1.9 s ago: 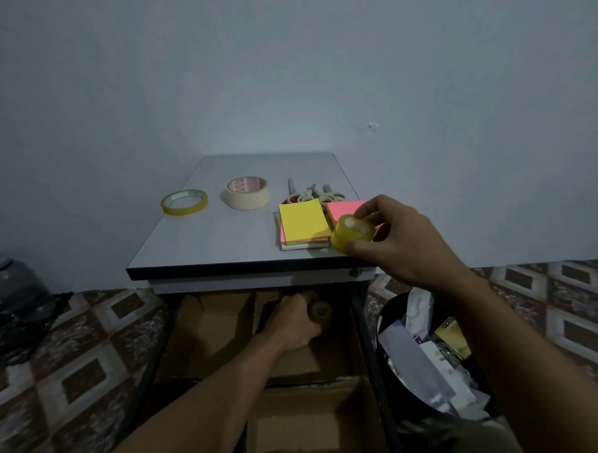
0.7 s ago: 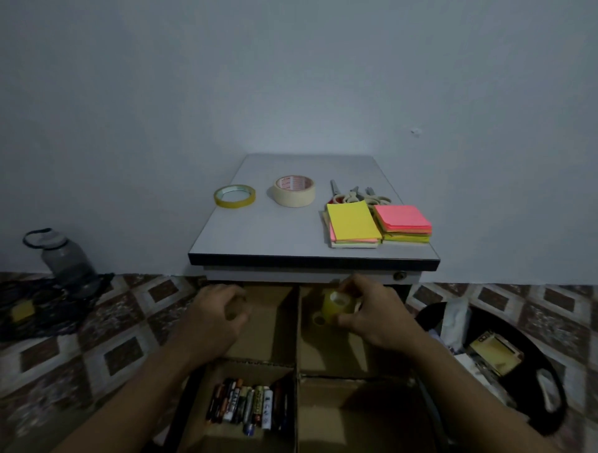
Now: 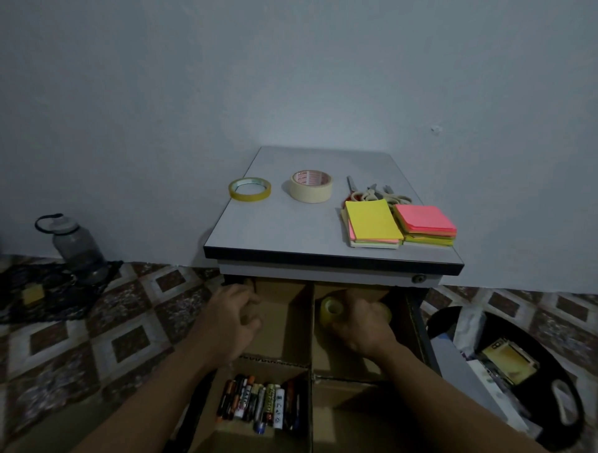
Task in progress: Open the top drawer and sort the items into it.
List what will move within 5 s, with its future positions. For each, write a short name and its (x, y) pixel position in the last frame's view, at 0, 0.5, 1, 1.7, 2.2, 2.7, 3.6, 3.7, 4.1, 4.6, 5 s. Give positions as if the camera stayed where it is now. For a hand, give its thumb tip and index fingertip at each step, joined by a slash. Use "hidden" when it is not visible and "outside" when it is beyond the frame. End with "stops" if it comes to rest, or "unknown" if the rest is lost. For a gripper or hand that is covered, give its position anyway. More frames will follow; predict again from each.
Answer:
wide cream masking tape roll: (311, 186) (311, 186) (311, 186) (306, 190) (301, 209) (353, 273) (350, 344) (349, 343) (346, 351) stops
thin yellow tape ring: (249, 189) (249, 189) (249, 189) (258, 195) (250, 221) (257, 234) (299, 278) (309, 289) (349, 337) (351, 347) (348, 348)
left hand: (259, 315)/(260, 298) (262, 316)/(262, 302) (262, 227)/(261, 221) (257, 204)/(254, 205) (251, 232)/(242, 232) (253, 251)/(247, 247) (296, 307)/(290, 300) (308, 319)/(301, 312) (359, 354)/(349, 346) (361, 367)/(354, 359) (357, 365)/(349, 360)
right hand: (329, 320)/(334, 296) (333, 322)/(333, 296) (327, 230)/(326, 225) (301, 190)/(308, 192) (307, 211)/(307, 213) (375, 291)/(365, 276) (366, 363)/(358, 358) (367, 357)/(363, 354) (421, 302)/(413, 298) (420, 302)/(412, 302) (418, 306)/(409, 307)

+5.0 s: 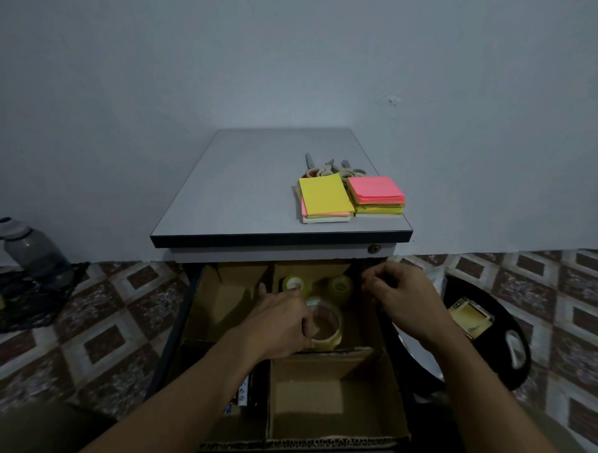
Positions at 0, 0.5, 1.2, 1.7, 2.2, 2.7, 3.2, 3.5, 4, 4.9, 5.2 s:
white-handled scissors: (326, 168) (326, 168) (326, 168) (326, 167) (327, 166) (328, 165) (290, 134) (245, 181) (234, 300) (243, 322) (236, 326)
white-handled scissors: (342, 171) (342, 171) (342, 171) (344, 168) (343, 168) (344, 167) (355, 122) (324, 136) (304, 207) (304, 275) (258, 298)
left hand: (317, 336)/(310, 333) (318, 338)/(310, 335) (306, 155)/(307, 159) (327, 170)/(320, 161) (329, 171)/(322, 168) (325, 169)/(325, 161) (289, 138)/(287, 131) (241, 189)/(240, 175) (224, 317)/(226, 301) (243, 304)/(243, 306) (196, 290)/(205, 281)
right hand: (370, 275)/(362, 276) (369, 277)/(362, 282) (396, 143)/(385, 143) (343, 170)/(349, 166) (342, 173)/(352, 169) (347, 169)/(353, 165) (355, 125)/(360, 120) (325, 139)/(328, 137) (310, 219)/(307, 209) (310, 293)/(307, 280) (255, 303)/(257, 295)

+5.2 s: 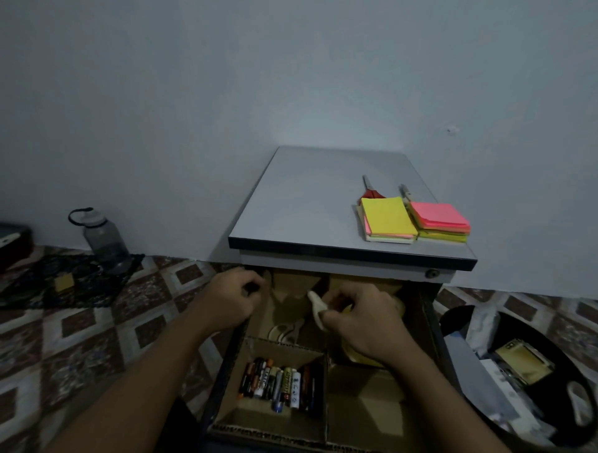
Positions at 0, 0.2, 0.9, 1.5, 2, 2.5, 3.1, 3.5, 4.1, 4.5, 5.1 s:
white-handled scissors: (317, 306) (295, 311) (293, 326) stops
red-handled scissors: (370, 191) (370, 191) (370, 191) (370, 191) (370, 191) (357, 198) (329, 181) (296, 167) (270, 271) (285, 316) (292, 323)
beige-handled scissors: (406, 194) (406, 194) (406, 194) (406, 194) (406, 194) (410, 195) (408, 188) (404, 167) (365, 229) (363, 249) (367, 270)
left hand: (259, 291)/(267, 284) (257, 295)/(267, 284) (251, 293)/(262, 282) (322, 199)/(325, 194) (375, 183)/(370, 172) (362, 195)/(364, 188) (330, 179)/(337, 174) (297, 167)/(306, 152) (258, 279)/(283, 263) (287, 324)/(298, 307) (283, 319)/(287, 314)
right hand: (320, 310)/(321, 303) (292, 307)/(301, 309) (289, 311)/(295, 309) (368, 208)/(359, 204) (416, 180)/(413, 176) (404, 200)/(407, 192) (404, 196)/(405, 185) (397, 169)/(399, 161) (368, 238)/(362, 222) (362, 254)/(358, 234) (368, 278)/(362, 257)

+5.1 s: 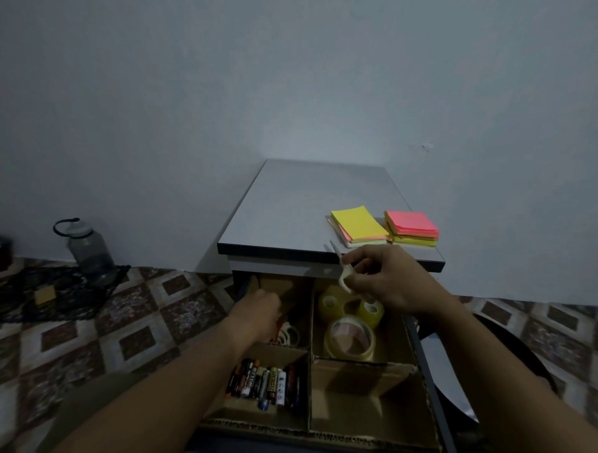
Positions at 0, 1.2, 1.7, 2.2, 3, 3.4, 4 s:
red-handled scissors: (278, 327) (261, 331) stops
beige-handled scissors: (346, 271) (279, 331) (278, 330) (287, 335) stops
left hand: (270, 322)/(274, 317) (241, 291)/(243, 285) (242, 298)/(243, 286) (286, 272)/(286, 277) (358, 220)/(341, 212) (361, 230)/(347, 213) (355, 232)/(353, 220)
right hand: (346, 278)/(342, 259) (281, 326)/(284, 316) (280, 327)/(281, 319) (310, 283)/(302, 276) (412, 217)/(425, 216) (403, 224)/(418, 230) (407, 226)/(410, 216)

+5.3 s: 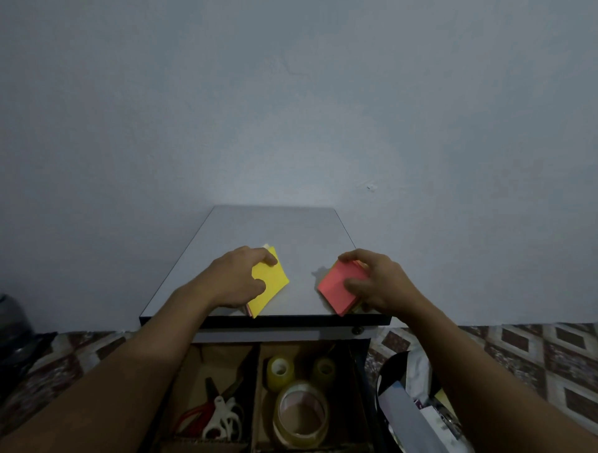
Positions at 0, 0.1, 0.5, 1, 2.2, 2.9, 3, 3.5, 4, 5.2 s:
yellow-topped sticky note stack: (265, 281) (267, 282) (268, 283) (262, 299) outside outside outside stops
pink-topped sticky note stack: (343, 286) (342, 286) (334, 286) (342, 293) (364, 362) (352, 384) (350, 402) outside outside outside
left hand: (259, 280)/(275, 257) (258, 282)/(276, 260) (260, 286)/(279, 263) (251, 297)/(269, 272) outside outside outside (268, 448)/(281, 448) outside outside
right hand: (350, 279)/(341, 257) (349, 280)/(340, 257) (337, 288)/(326, 260) (349, 295)/(339, 277) (371, 368)/(364, 343) (361, 391)/(351, 365) (360, 407)/(349, 383) outside outside/(329, 443) (367, 448)/(357, 434)

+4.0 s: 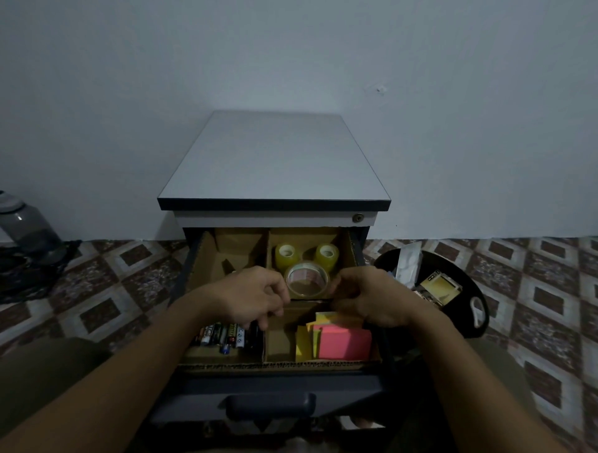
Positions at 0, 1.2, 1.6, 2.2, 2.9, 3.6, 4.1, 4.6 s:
grey drawer with cardboard dividers: (266, 303) (266, 303) (266, 303) (266, 303) (266, 303) (271, 290) (270, 272) (268, 260)
left hand: (282, 299)/(289, 301) (326, 334)/(323, 331) (320, 320)/(313, 330) (303, 335)/(311, 333) (225, 264)/(225, 241) (218, 273)/(214, 263) (226, 327)/(219, 259) (213, 331)/(214, 267)
right hand: (335, 305)/(329, 294) (360, 292)/(353, 283) (356, 285)/(354, 282) (342, 279)/(340, 279) (356, 292)/(351, 260) (357, 287)/(356, 257) (330, 301)/(340, 266) (342, 315)/(342, 262)

